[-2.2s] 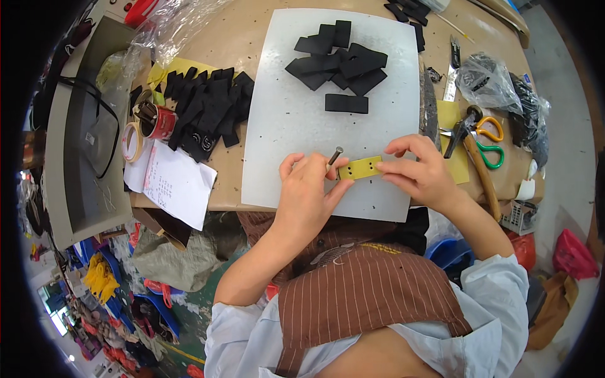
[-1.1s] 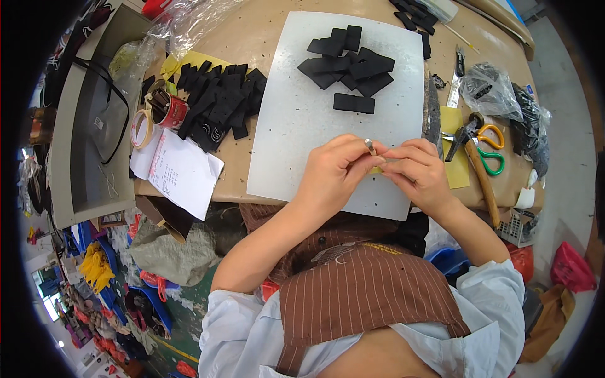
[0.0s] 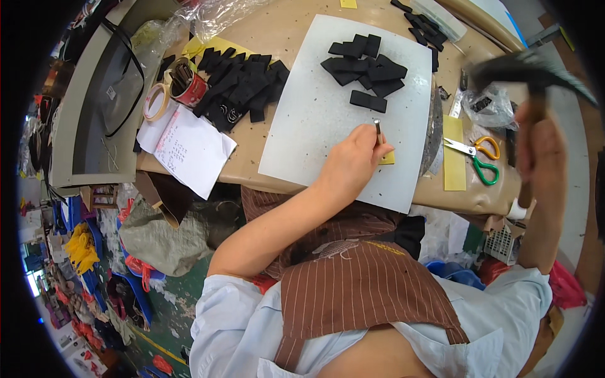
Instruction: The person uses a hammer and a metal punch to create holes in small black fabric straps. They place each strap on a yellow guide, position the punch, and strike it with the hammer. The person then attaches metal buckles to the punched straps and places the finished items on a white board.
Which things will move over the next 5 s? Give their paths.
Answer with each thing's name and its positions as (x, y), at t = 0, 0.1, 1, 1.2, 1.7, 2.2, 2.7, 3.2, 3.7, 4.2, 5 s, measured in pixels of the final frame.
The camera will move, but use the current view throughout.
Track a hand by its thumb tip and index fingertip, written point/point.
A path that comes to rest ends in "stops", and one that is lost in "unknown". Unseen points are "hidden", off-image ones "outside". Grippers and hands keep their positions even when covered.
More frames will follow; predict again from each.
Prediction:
wooden-handled hammer: (536, 104) (574, 98) (433, 159) (535, 97) (574, 144) (496, 150) (474, 162) stops
metal hole punch: (379, 133) (386, 137) (356, 138) (370, 145) (367, 143) (327, 105) (347, 143) (365, 183) (192, 251) (259, 245) hidden
yellow guide with holes: (383, 158) (383, 158) (383, 158) (383, 158) (383, 158) (383, 158) (371, 148) (395, 126) (386, 133) (201, 217) (194, 174)
black fabric strap: hidden hidden hidden hidden hidden (384, 152) (368, 161) hidden hidden hidden hidden
left hand: (390, 148)/(377, 146) (392, 150)/(379, 147) (364, 149)/(362, 147) (370, 153)/(364, 152) (372, 153)/(361, 152) (354, 123)/(352, 125) (357, 170)/(354, 158) (359, 183)/(343, 175) (202, 240)/(204, 255) (262, 228)/(264, 232) (265, 208)/(266, 210)
right hand: (544, 127)/(522, 116) (586, 114)/(559, 98) (435, 180)/(444, 172) (524, 149)/(513, 134) (580, 98)/(558, 83) (493, 159)/(498, 150) (384, 159)/(379, 144) (408, 149)/(403, 136) (414, 133)/(408, 127) (227, 182)/(216, 183) (195, 164)/(198, 161)

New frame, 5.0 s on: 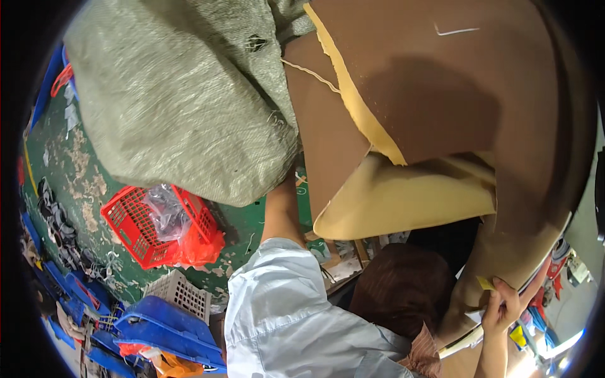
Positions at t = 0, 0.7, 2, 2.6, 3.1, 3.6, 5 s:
yellow guide with holes: (486, 283) (487, 273) (476, 331) (489, 319) stops
black fabric strap: hidden hidden hidden (508, 294) (474, 330) (471, 333) hidden
black fabric strap: hidden hidden hidden (504, 299) (479, 333) (484, 333) (469, 331)
left hand: (288, 157)/(282, 156) (285, 156)/(276, 149) (496, 294)/(502, 289) (504, 296)/(511, 292) (464, 337)/(473, 334) (464, 332)/(481, 329) (464, 332)/(470, 332)
right hand: (498, 286)/(498, 283) (500, 274)/(503, 271) (472, 329)/(476, 323) (493, 307)/(500, 303) (473, 338)/(484, 334) (476, 338)/(489, 333) (461, 336)/(468, 335)

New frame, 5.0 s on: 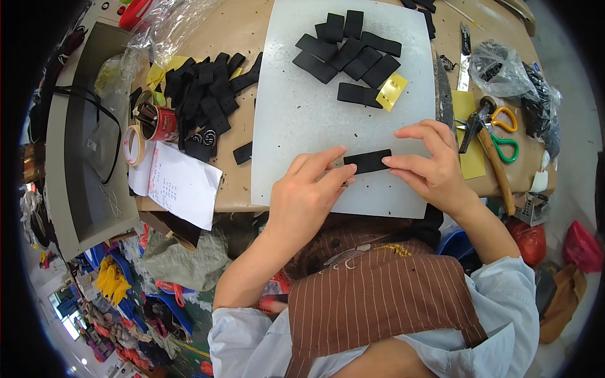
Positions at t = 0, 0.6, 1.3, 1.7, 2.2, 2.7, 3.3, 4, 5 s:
wooden-handled hammer: (488, 146) (488, 146) (488, 146) (488, 146) (488, 146) (488, 146) (488, 146) (555, 89) hidden
metal hole punch: hidden hidden (343, 181) (348, 180) (346, 178) (276, 148) (373, 134) (384, 134) (392, 139)
yellow guide with holes: (391, 91) (387, 88) (363, 161) (370, 161) (368, 162) (371, 162) (380, 160) stops
black fabric strap: (368, 162) (368, 161) hidden hidden (346, 166) (350, 166) hidden hidden hidden
left hand: (345, 181)/(350, 168) (343, 181)/(352, 167) (354, 181)/(341, 139) (353, 180)/(345, 139) (356, 179)/(349, 142) (302, 150)/(301, 129) (379, 145)/(381, 137) (387, 149)/(379, 142) (391, 155)/(378, 153)
right hand: (397, 170)/(391, 159) (395, 99)/(391, 96) (368, 158)/(365, 155) (403, 153)/(397, 138) (396, 171)/(392, 164) (397, 170)/(389, 163) (396, 167)/(391, 160) (559, 98)/(543, 100) unknown

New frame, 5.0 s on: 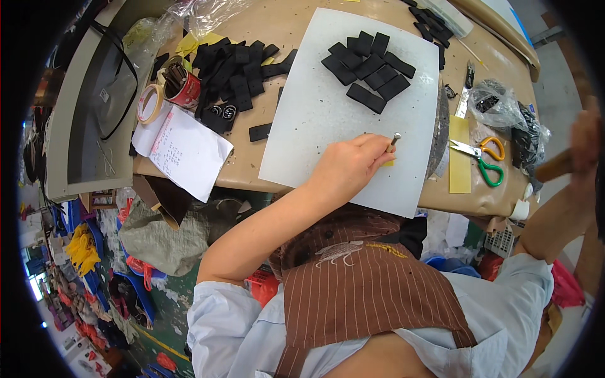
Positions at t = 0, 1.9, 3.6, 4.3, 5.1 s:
wooden-handled hammer: (572, 159) (570, 150) (480, 160) stops
metal hole punch: (393, 143) (366, 142) (326, 31) (346, 151) (355, 144)
black fabric strap: (400, 64) (400, 64) (400, 66) (377, 157) (376, 157)
left hand: (390, 157)/(380, 153) (370, 156)/(361, 149) (330, 67)/(314, 54) (357, 180)/(336, 167) (356, 173)/(348, 160)

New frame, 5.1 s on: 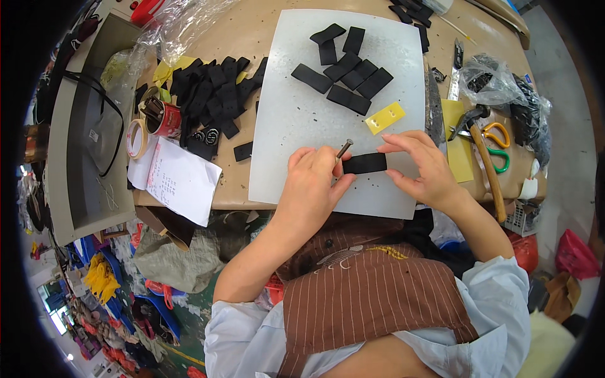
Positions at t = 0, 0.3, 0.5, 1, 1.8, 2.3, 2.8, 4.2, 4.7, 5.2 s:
wooden-handled hammer: (481, 151) (481, 151) (481, 151) (481, 151) (481, 151) (481, 151) (481, 151) (503, 112) (543, 84) (461, 126)
metal hole punch: (343, 149) (346, 165) (346, 193) (356, 184) (348, 191) (330, 152) (341, 147) (382, 144) (367, 141) (363, 139)
yellow guide with holes: (385, 117) (385, 117) (385, 117) (385, 117) (369, 132) (360, 164) (366, 162) (362, 173) stops
black fabric strap: (365, 163) (364, 163) (363, 164) (364, 161) (363, 163) (342, 167) hidden hidden hidden hidden
left hand: (349, 179)/(337, 168) (345, 183)/(336, 178) (333, 190)/(331, 191) (337, 184)/(342, 181) (334, 189)/(331, 189) (347, 182)/(328, 172) (350, 176)/(331, 171) (381, 153)/(377, 146) (378, 148)/(365, 149) (378, 148)/(364, 144)
right hand: (391, 173)/(381, 145) (394, 171)/(386, 163) (394, 171)/(387, 163) (391, 172)/(384, 141) (376, 141)/(374, 135) (367, 158)/(367, 158) (404, 146)/(398, 131) (506, 120)/(501, 120) (548, 103)/(525, 96) (458, 155)/(463, 146)

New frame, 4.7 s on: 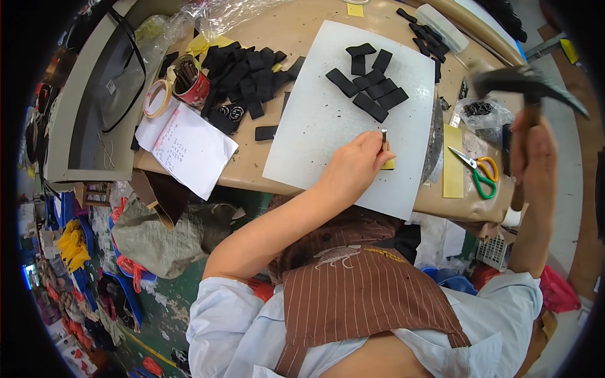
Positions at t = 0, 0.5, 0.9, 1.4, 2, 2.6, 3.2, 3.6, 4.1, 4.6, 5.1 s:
wooden-handled hammer: (531, 113) (461, 140) (429, 161) (457, 110) (492, 125) (477, 182) stops
metal hole punch: (384, 141) (380, 140) (360, 137) (363, 151) (358, 141) (339, 91) (313, 95) stops
yellow guide with holes: (387, 163) (387, 163) (387, 163) (387, 163) (387, 163) (387, 163) (385, 138) (340, 117) stops
black fabric strap: hidden hidden hidden (380, 163) (380, 163) (380, 163) (382, 155) (333, 112) (392, 143) (387, 156) (393, 159)
dark metal buckle: hidden hidden hidden hidden hidden (445, 106) (449, 130) (426, 135) (403, 169) (397, 167) (393, 172)
left hand: (388, 153)/(376, 151) (388, 153)/(376, 147) (366, 150)/(361, 149) (368, 156)/(358, 152) (369, 153)/(353, 148) (336, 110)/(330, 97) (370, 167)/(374, 142) (338, 122)/(332, 100) (385, 147)/(386, 118) (377, 166)/(383, 137) (386, 180)/(392, 144)
right hand: (533, 126)/(516, 122) (456, 166)/(460, 160) (427, 183)/(437, 176) (474, 142)/(467, 133) (483, 149)/(481, 149) (452, 115)/(447, 101) (447, 137)/(443, 115) (437, 134)/(424, 120) (406, 182)/(413, 162) (398, 177)/(403, 161) (398, 173)/(399, 146)

